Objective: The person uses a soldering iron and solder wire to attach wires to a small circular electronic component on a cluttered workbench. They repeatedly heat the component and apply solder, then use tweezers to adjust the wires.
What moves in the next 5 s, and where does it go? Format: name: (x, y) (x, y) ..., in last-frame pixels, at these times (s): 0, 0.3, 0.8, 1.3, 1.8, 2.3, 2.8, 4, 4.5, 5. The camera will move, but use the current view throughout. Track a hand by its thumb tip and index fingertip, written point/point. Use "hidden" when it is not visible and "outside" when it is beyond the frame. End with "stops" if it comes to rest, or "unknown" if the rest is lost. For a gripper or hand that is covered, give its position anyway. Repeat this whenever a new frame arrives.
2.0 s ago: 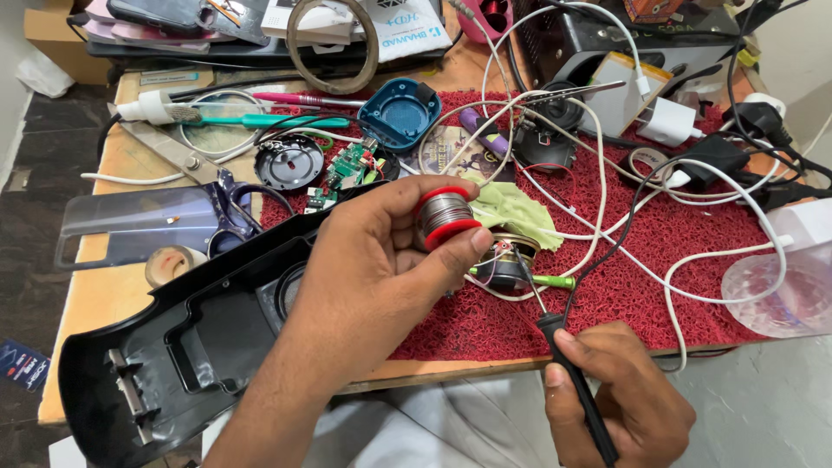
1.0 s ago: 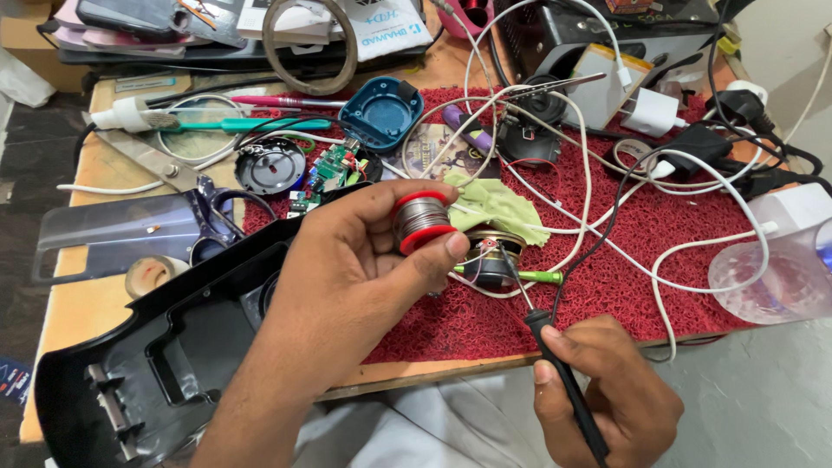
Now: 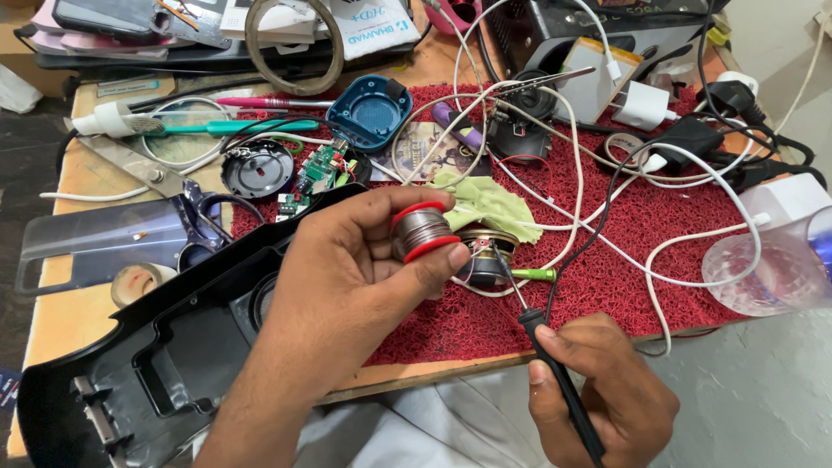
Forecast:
left hand: (460, 257)/(450, 207) (459, 257)/(448, 207) (461, 258)/(454, 206) (454, 256)/(451, 206) (458, 256)/(452, 207) (462, 256)/(455, 211) (460, 257)/(454, 208) (457, 273)/(451, 220) stops

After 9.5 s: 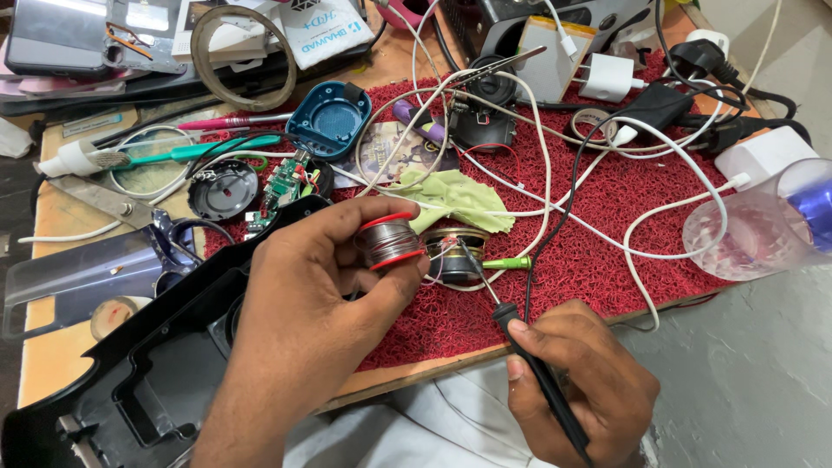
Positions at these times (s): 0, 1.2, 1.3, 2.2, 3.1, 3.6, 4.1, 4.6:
red spool of solder wire: (389, 241) (396, 239) (397, 240) (402, 241) (58, 223) outside (10, 353) (27, 352)
black soldering iron: (530, 352) (532, 352) (532, 352) (533, 353) (536, 352) (537, 300) (508, 342) (516, 345)
left hand: (421, 271)/(414, 221) (425, 271)/(417, 220) (425, 270)/(417, 219) (427, 275)/(419, 225) (141, 256)/(109, 197) outside (27, 370)/outside (430, 305)/(417, 246)
right hand: (513, 352)/(523, 324) (515, 354)/(525, 323) (515, 353)/(526, 325) (515, 354)/(525, 323) (520, 356)/(534, 328) (510, 302)/(506, 279) (499, 339)/(505, 309) (505, 345)/(510, 315)

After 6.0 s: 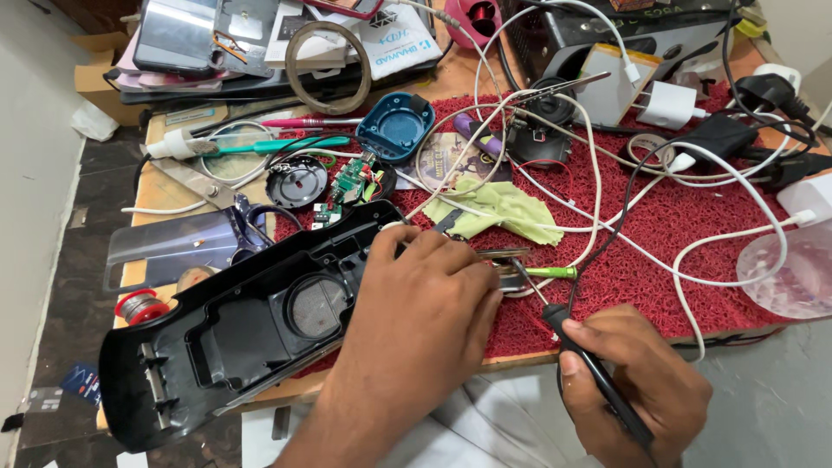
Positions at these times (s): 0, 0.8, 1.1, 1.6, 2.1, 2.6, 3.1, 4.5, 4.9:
black soldering iron: (581, 350) (553, 434) (607, 428) (597, 349) (587, 324) (573, 306) (566, 288) (587, 284) (579, 280)
small round speaker: (504, 270) (516, 306) (515, 318) (514, 347) (514, 336) (513, 324) (512, 310) (531, 337) (533, 324)
left hand: (494, 297)/(484, 290) (509, 314)/(484, 297) (494, 317)/(479, 302) (469, 329)/(471, 316) (474, 334)/(480, 314) (473, 344)/(472, 321) (475, 313)/(473, 300) (486, 332)/(488, 320) (481, 335)/(483, 324)
right hand: (569, 351)/(577, 322) (588, 440)/(590, 422) (585, 438)/(591, 422) (540, 370)/(575, 337) (524, 349)/(582, 324) (519, 343)/(562, 302) (537, 298)/(555, 274) (529, 304)/(571, 276) (541, 274)/(566, 269)

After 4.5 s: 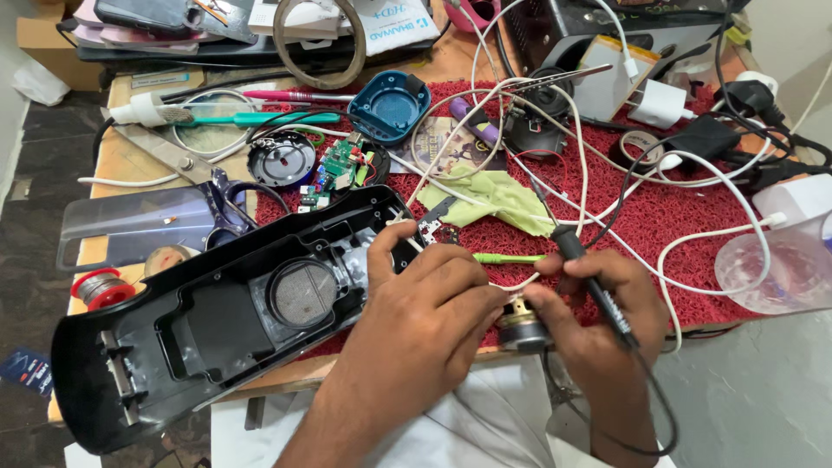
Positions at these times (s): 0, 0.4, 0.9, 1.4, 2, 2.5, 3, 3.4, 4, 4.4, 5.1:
black soldering iron: (589, 273) (582, 268) (578, 301) (579, 276) (563, 286) (553, 273) (559, 277) (561, 270) (566, 274) (579, 279) (564, 285)
small round speaker: (523, 324) (520, 307) (516, 324) (502, 277) (495, 277) (493, 281) (502, 279) (509, 272) (511, 278) (512, 282) (511, 286)
small lime green screwdriver: (510, 259) (510, 259) (510, 259) (497, 247) (494, 244) (483, 242) (483, 242) (479, 236) (500, 231) (516, 217) (516, 217)
left hand: (495, 316)/(499, 304) (490, 319)/(493, 307) (488, 324)/(492, 309) (473, 297)/(477, 281) (466, 296)/(472, 279) (466, 289)/(473, 271) (471, 286)/(474, 265) (468, 285)/(471, 261) (497, 305)/(497, 283) (511, 305)/(506, 285) (492, 301)/(492, 278)
right hand: (530, 290)/(575, 264) (544, 261)/(569, 257) (518, 350)/(563, 296) (524, 308)/(568, 271) (507, 306)/(553, 280) (474, 315)/(541, 267) (504, 298)/(550, 273) (500, 301)/(548, 264) (494, 306)/(559, 268) (501, 319)/(571, 277) (505, 316)/(559, 277)

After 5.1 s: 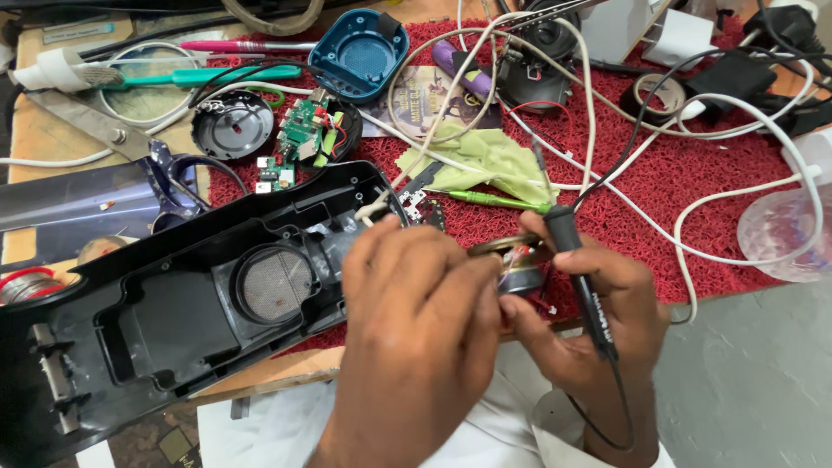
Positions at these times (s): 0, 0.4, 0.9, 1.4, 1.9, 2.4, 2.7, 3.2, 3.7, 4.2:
black soldering iron: (575, 260) (539, 162) (561, 159) (532, 144) (516, 142) (546, 153) (568, 153) (557, 167) (550, 148) (517, 136)
small round speaker: (514, 265) (489, 170) (491, 169) (480, 156) (458, 151) (479, 162) (483, 165) (481, 162) (482, 146) (471, 147)
long black plastic housing: (198, 312) (198, 320) (199, 291) (185, 298) (191, 294) (188, 290) (192, 284) (191, 279) (189, 300) (182, 321)
left hand: (492, 286)/(491, 260) (472, 190)/(476, 166) (461, 174)/(461, 153) (455, 178)/(456, 153) (447, 161)/(447, 142) (451, 188)/(463, 152) (455, 187)/(461, 144) (458, 178)/(466, 142) (441, 139)/(442, 112) (436, 142)/(439, 121)
right hand: (506, 295)/(570, 252) (479, 195)/(530, 139) (480, 194)/(545, 135) (473, 185)/(520, 130) (456, 184)/(504, 124) (503, 194)/(539, 140) (506, 194)/(557, 136) (502, 184)/(549, 148) (466, 171)/(532, 121) (441, 152)/(507, 107)

